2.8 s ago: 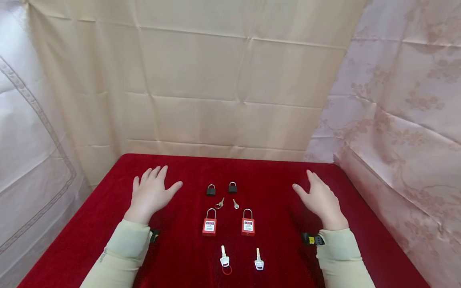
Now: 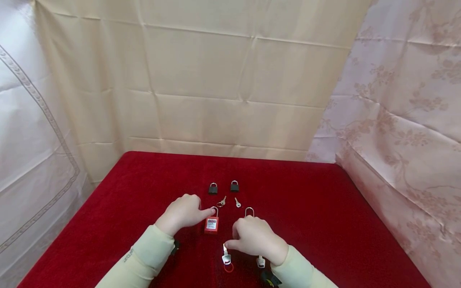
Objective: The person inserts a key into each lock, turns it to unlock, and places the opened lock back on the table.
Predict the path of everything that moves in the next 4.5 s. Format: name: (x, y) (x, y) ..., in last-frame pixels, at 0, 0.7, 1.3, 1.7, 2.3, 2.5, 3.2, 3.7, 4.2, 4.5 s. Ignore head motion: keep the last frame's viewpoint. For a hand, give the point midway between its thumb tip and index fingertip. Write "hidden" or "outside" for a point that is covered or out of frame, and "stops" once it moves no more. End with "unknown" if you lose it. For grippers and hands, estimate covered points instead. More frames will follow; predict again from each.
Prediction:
silver key with red ring: (226, 258) (226, 258) (226, 255) (226, 255) (226, 249) (230, 235) (244, 206) (249, 195) (253, 193) (253, 194)
left hand: (206, 216) (208, 222) (209, 222) (209, 222) (205, 216) (205, 213) (202, 199) (212, 204) (214, 217) (215, 221)
right hand: (232, 246) (230, 258) (228, 260) (228, 260) (230, 253) (231, 242) (244, 210) (249, 199) (253, 196) (253, 197)

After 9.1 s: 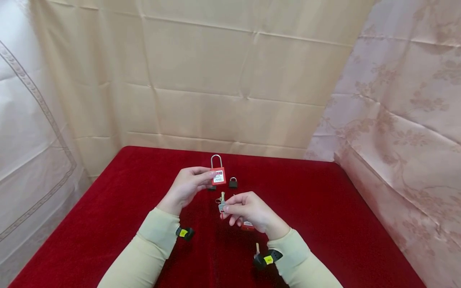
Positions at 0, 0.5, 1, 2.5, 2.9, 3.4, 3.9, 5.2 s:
red padlock: (218, 176) (221, 179) (224, 181) (225, 181) (226, 182) (228, 184) (227, 182) (225, 178)
silver key with red ring: (223, 206) (223, 204) (224, 201) (225, 199) (225, 198) (227, 196) (227, 195) (226, 191)
left hand: (216, 173) (218, 175) (222, 177) (222, 178) (223, 179) (226, 181) (226, 181) (222, 176)
right hand: (223, 209) (223, 208) (225, 206) (226, 202) (227, 200) (229, 197) stops

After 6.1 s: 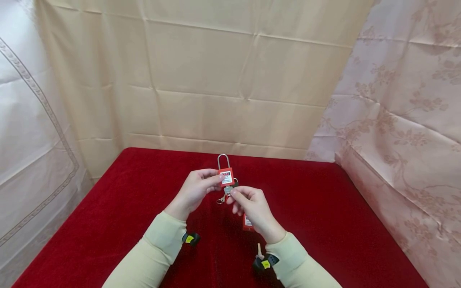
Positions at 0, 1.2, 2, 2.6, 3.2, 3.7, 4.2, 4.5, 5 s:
red padlock: (226, 177) (229, 179) (228, 179) (231, 184) (235, 191) (238, 197) (239, 203) stops
silver key with red ring: (228, 190) (229, 195) (230, 194) (231, 199) (235, 206) (237, 213) (238, 218) stops
left hand: (225, 176) (228, 178) (226, 177) (228, 183) (232, 189) (236, 196) (238, 201) stops
right hand: (230, 193) (231, 198) (245, 182) (262, 171) (259, 171) (250, 178) (246, 185) stops

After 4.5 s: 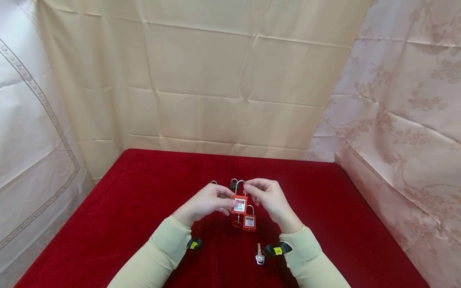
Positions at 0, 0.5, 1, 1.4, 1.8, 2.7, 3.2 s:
right hand: (245, 186) (245, 187) (246, 186) (248, 185) (250, 184) (250, 181) (247, 176)

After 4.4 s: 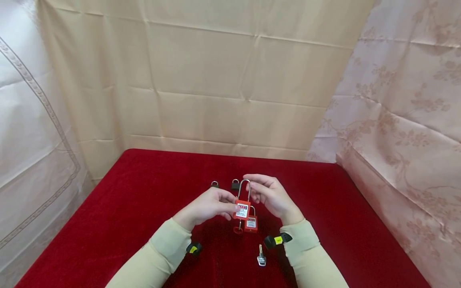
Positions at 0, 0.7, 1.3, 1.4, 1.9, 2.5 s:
red padlock: (242, 210) (242, 211) (245, 214) (245, 215) (244, 213) (237, 201)
silver key with red ring: (240, 226) (240, 227) (242, 229) (242, 230) (241, 229) (235, 216)
left hand: (240, 208) (241, 209) (243, 212) (243, 213) (242, 210) (235, 200)
right hand: (248, 181) (249, 182) (246, 185) (245, 185) (246, 182) (255, 174)

